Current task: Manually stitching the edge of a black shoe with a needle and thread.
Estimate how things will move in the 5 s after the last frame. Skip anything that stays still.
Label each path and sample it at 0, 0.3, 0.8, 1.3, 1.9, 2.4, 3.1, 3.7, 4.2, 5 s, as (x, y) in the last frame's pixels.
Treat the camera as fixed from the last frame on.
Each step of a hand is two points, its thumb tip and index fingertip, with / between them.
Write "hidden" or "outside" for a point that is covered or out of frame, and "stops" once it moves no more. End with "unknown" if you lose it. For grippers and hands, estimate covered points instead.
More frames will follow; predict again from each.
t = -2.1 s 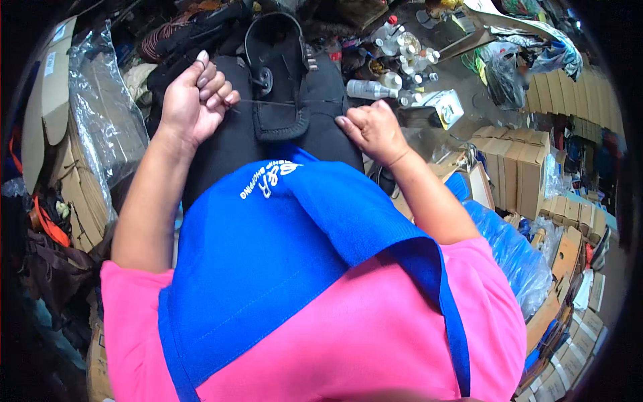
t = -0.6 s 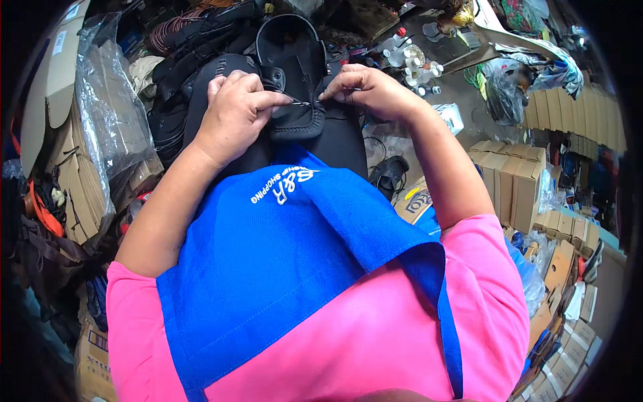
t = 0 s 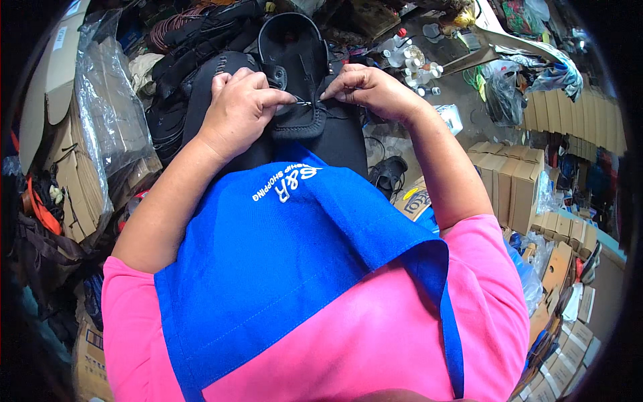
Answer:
sewing needle with black thread: (302, 103) (307, 100) (305, 102) (306, 102) (312, 102) (335, 94) (319, 95) (323, 85) (325, 91) (321, 98)
left hand: (273, 106)/(287, 100) (283, 97)/(295, 95) (276, 110)/(291, 98) (286, 115)/(291, 98) (294, 105)/(295, 98) (293, 105)/(293, 101) (287, 112)/(294, 106) (187, 48)/(210, 60) (255, 97)/(255, 70) (307, 97)/(312, 88)
right hand: (340, 101)/(325, 99) (338, 102)/(323, 99) (340, 109)/(324, 100) (333, 106)/(322, 94) (321, 107)/(326, 103) (356, 112)/(355, 107) (347, 99)/(340, 96) (387, 33)/(370, 42) (372, 83)/(364, 68) (334, 105)/(328, 98)

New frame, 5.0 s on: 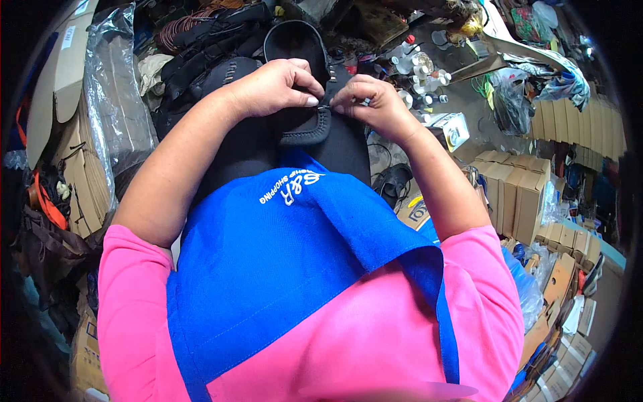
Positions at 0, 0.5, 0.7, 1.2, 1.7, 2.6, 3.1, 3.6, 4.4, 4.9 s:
black leather shoe: (300, 82) (299, 80) (298, 81) (302, 84) (293, 86) (261, 96) (272, 90) (290, 83) (293, 85) (295, 87)
sewing needle with black thread: (327, 106) (318, 105) (315, 102) (312, 107) (340, 112) (283, 122) (286, 110) (297, 105) (322, 100) (324, 98)
left hand: (313, 104)/(318, 96) (298, 111)/(320, 102) (300, 103)/(313, 93) (302, 94)/(301, 73) (275, 123)/(276, 112) (193, 68)/(204, 109) (178, 111)/(182, 108) (290, 151)/(303, 122) (301, 82)/(301, 66) (310, 91)/(316, 85)
right hand: (340, 113)/(333, 106) (329, 112)/(330, 110) (332, 109)/(329, 107) (323, 115)/(322, 103) (426, 91)/(398, 83) (308, 126)/(325, 124) (376, 97)/(350, 94) (319, 112)/(337, 103) (349, 109)/(335, 101) (349, 104)/(337, 95)

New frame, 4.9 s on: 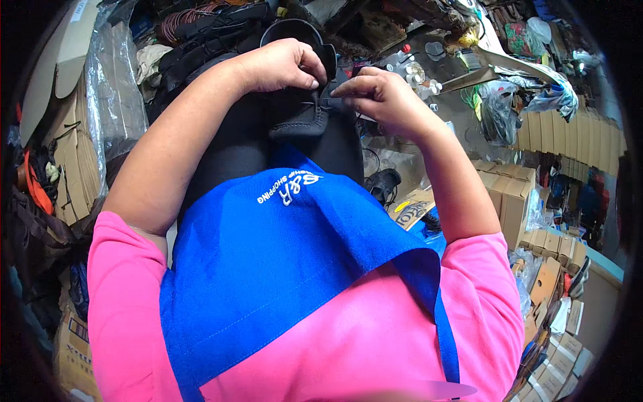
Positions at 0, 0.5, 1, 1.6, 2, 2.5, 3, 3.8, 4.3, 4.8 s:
sewing needle with black thread: (327, 96) (326, 94) (319, 103) (316, 102) (299, 102) (304, 97) (305, 101) (307, 102) (317, 100) (319, 99)
left hand: (314, 89)/(319, 83) (313, 90)/(318, 84) (306, 97)/(319, 84) (305, 98)/(316, 84) (256, 71)/(279, 60) (275, 107)/(288, 98) (275, 102)/(291, 96) (278, 114)/(289, 101) (295, 101)/(295, 91) (301, 85)/(300, 76)
right hand: (351, 103)/(340, 95) (352, 95)/(335, 90) (346, 108)/(331, 99) (337, 108)/(325, 100) (342, 119)/(326, 102) (341, 118)/(323, 104) (342, 104)/(323, 98) (338, 112)/(322, 97) (330, 109)/(320, 94) (331, 109)/(320, 96)

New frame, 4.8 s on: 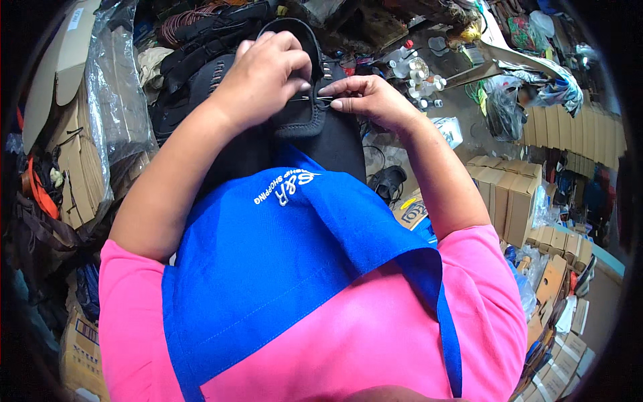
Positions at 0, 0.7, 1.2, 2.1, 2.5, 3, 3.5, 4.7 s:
sewing needle with black thread: (320, 97) (314, 98) (310, 98) (337, 100) (334, 93) (313, 98) (314, 91) (324, 92)
left hand: (300, 84)/(299, 74) (294, 110)/(293, 97) (298, 103)/(296, 92) (290, 105)/(295, 101) (291, 106)/(296, 100) (283, 110)/(291, 105) (221, 78)/(222, 77) (306, 97)/(304, 85)
right hand: (331, 107)/(320, 94) (328, 106)/(319, 94) (316, 104)/(322, 98) (365, 99)/(368, 97) (351, 79)/(355, 76) (345, 98)/(331, 94) (406, 42)/(395, 42) (341, 90)/(331, 82)

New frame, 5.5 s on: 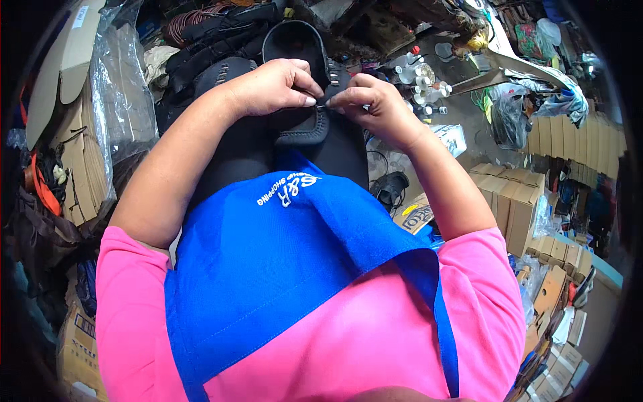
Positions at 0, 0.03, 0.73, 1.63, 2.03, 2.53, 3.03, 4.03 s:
sewing needle with black thread: (323, 106) (323, 105) (316, 100) (334, 93) (305, 101) (325, 106) (329, 121) (327, 110)
left hand: (310, 105)/(317, 97) (309, 106)/(318, 97) (300, 102)/(310, 90) (257, 50)/(249, 84) (241, 36)/(228, 70) (306, 36)/(285, 33) (310, 99)/(322, 67) (309, 102)/(322, 73)
right hand: (343, 112)/(332, 104) (344, 113)/(333, 106) (339, 111)/(334, 108) (371, 84)/(361, 86) (337, 120)/(356, 122) (338, 120)/(355, 125) (355, 103)/(360, 95) (353, 121)/(343, 109)

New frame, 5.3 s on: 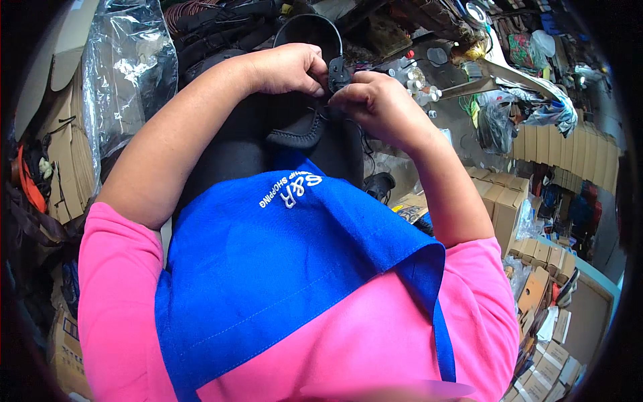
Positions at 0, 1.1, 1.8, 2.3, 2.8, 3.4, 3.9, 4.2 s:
sewing needle with black thread: (328, 103) (323, 107) (318, 108) (245, 96) (253, 94) (306, 108) stops
left hand: (314, 97)/(322, 90) (312, 103)/(317, 91) (307, 95)/(315, 76) (161, 69)/(179, 54) (186, 73)/(200, 50) (274, 108)/(290, 101) (275, 105)/(291, 102) (282, 107)/(296, 103)
right hand: (348, 112)/(337, 102) (340, 113)/(330, 105) (331, 115)/(325, 103) (336, 136)/(319, 114) (338, 139)/(319, 113) (347, 118)/(325, 106) (344, 113)/(324, 105) (341, 116)/(324, 107)

